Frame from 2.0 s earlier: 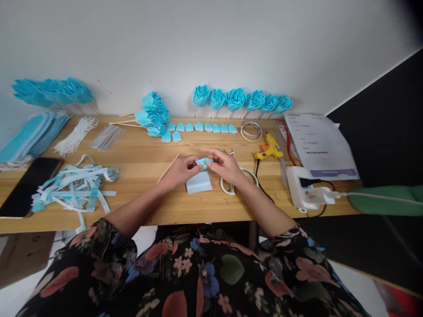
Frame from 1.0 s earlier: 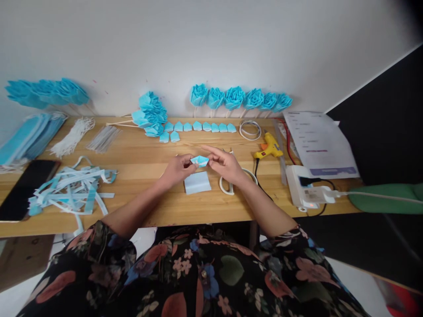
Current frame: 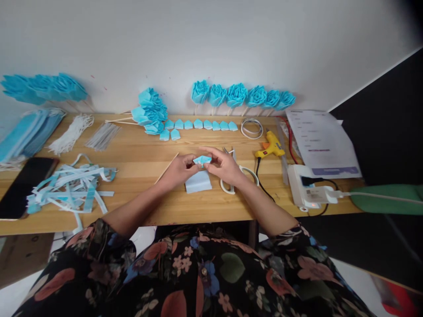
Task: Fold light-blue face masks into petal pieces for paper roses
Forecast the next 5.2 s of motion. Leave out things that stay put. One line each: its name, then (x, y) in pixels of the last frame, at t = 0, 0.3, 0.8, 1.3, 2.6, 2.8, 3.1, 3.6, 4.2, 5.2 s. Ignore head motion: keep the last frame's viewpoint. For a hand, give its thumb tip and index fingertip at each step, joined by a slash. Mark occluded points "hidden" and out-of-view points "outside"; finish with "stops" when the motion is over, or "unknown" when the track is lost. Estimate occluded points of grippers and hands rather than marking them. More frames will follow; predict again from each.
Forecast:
folded light-blue mask petal: (202, 160) (201, 160) (203, 161) (205, 163) (204, 162) (203, 144) (191, 137) (185, 135) stops
left hand: (203, 166)/(197, 169) (201, 164)/(196, 168) (204, 165)/(197, 169) (202, 162)/(198, 166) (202, 158)/(196, 170) (198, 152)/(196, 162) (195, 151)/(192, 159) (199, 156)/(194, 164) (183, 148)/(189, 147) (178, 148)/(182, 152)
right hand: (205, 165)/(198, 149) (206, 163)/(199, 146) (205, 163)/(199, 147) (204, 164)/(198, 149) (208, 161)/(205, 157) (206, 145)/(204, 144) (195, 135)/(191, 133) (188, 132)/(183, 129) (190, 139)/(186, 133) (199, 136)/(192, 129)

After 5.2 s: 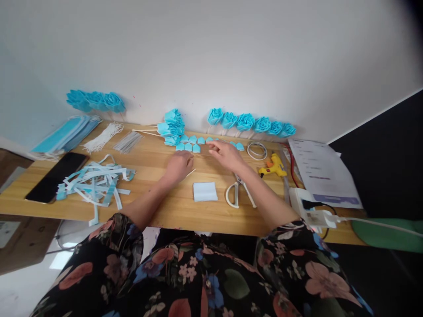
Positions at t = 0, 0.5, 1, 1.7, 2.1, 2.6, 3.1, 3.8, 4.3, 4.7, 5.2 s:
pale blue rectangular mask piece: (205, 191) (205, 191) (205, 191) (205, 191) (205, 191) (205, 191) (205, 189) (204, 159) stops
right hand: (211, 152)/(205, 145) (211, 186)/(208, 181) (210, 186)/(211, 186) (234, 174)/(229, 170) (250, 168)/(244, 165) (209, 186)/(209, 180) (208, 183)/(209, 185) (219, 158)/(213, 152) (215, 165)/(215, 165) (216, 164)/(216, 160) (215, 164)/(216, 155)

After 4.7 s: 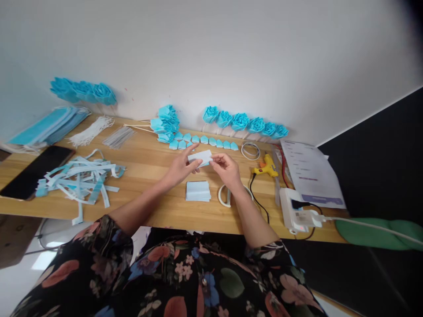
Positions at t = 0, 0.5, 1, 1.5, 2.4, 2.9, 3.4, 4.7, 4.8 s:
left hand: (203, 162)/(198, 144) (198, 164)/(199, 143) (202, 162)/(198, 140) (202, 159)/(200, 165) (203, 159)/(202, 162) (203, 161)/(203, 162) (203, 161)/(203, 160) (202, 165)/(205, 159) (202, 166)/(206, 159)
right hand: (210, 162)/(210, 158) (209, 163)/(210, 153) (206, 167)/(207, 151) (211, 163)/(211, 147) (204, 169)/(200, 170) (206, 166)/(206, 160) (212, 162)/(209, 157) (206, 166)/(205, 166) (206, 165)/(206, 166)

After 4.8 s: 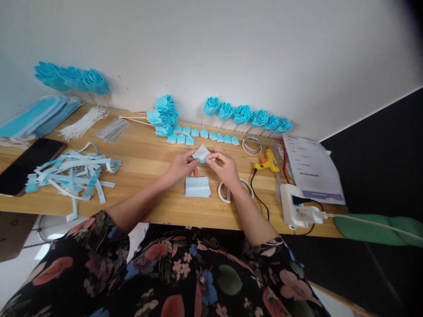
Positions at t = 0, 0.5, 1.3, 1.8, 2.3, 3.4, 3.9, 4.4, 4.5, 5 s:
pale blue rectangular mask piece: (201, 153) (203, 155) (206, 155) (208, 158) (210, 164) (204, 165) (204, 159) (207, 161) (207, 162) (204, 153)
left hand: (202, 161)/(206, 153) (203, 162)/(205, 150) (205, 159)/(200, 165) (205, 161)/(200, 169) (205, 166)/(200, 176) (205, 159)/(200, 168) (202, 155)/(201, 161) (204, 157)/(203, 162) (205, 159)/(204, 160) (201, 153)/(199, 156)
right hand: (206, 160)/(206, 161) (206, 160)/(207, 149) (205, 161)/(205, 155) (207, 160)/(207, 154) (205, 162)/(207, 159) (211, 160)/(205, 160) (218, 150)/(209, 149) (208, 159)/(211, 163) (208, 160)/(211, 164) (209, 159)/(210, 153)

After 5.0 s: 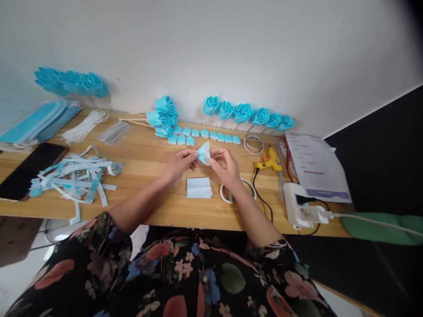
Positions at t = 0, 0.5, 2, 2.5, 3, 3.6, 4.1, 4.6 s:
left hand: (201, 154)/(199, 157) (203, 157)/(201, 160) (202, 153)/(202, 158) (202, 159)/(200, 162) (206, 161)/(200, 166) (206, 162)/(199, 167) (205, 156)/(199, 165) (207, 162)/(201, 164)
right hand: (210, 160)/(210, 153) (207, 160)/(208, 163) (210, 157)/(213, 163) (209, 157)/(212, 163) (206, 159)/(208, 164) (215, 152)/(211, 161) (207, 160)/(213, 167) (205, 163)/(211, 169)

